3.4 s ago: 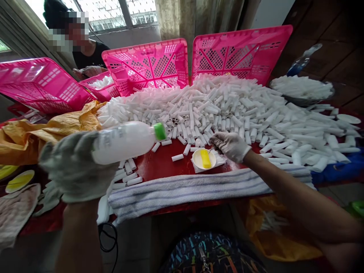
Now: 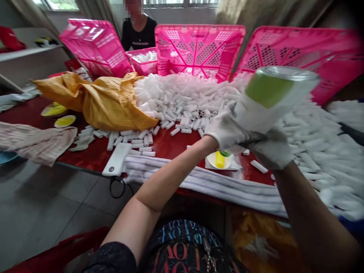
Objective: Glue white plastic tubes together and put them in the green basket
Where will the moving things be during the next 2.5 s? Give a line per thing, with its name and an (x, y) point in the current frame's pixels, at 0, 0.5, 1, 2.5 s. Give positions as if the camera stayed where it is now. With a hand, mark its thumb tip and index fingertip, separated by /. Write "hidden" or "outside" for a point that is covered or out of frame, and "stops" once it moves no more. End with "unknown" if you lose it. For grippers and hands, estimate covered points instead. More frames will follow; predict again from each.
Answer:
plastic bottle with green cap: (263, 104) (268, 101) (282, 97) (285, 94)
right hand: (231, 140)/(240, 122) (232, 135)/(243, 118) (235, 131)/(254, 107) (237, 129)/(258, 106)

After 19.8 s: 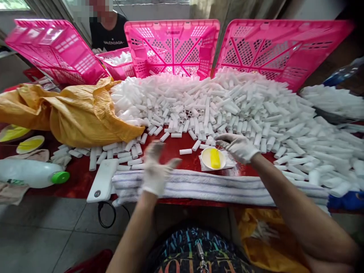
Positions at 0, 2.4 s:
right hand: (216, 142)/(216, 140) (233, 149)/(232, 150)

